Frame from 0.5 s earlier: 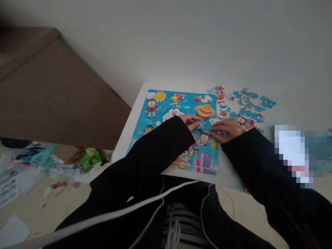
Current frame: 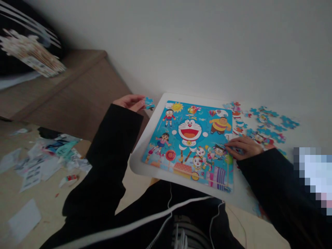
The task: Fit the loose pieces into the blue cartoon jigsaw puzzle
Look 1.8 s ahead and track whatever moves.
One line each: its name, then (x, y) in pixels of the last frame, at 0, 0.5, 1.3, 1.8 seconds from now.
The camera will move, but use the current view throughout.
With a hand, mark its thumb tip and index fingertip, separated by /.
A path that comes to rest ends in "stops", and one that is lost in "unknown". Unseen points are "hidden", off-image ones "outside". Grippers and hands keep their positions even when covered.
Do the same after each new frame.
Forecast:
blue jigsaw piece: (149, 104) (168, 105) stops
left hand: (146, 101)/(144, 96) (165, 104)/(166, 101) (168, 103)/(166, 102) (166, 100)/(163, 100)
right hand: (226, 146)/(225, 146) (230, 149)/(226, 147) stops

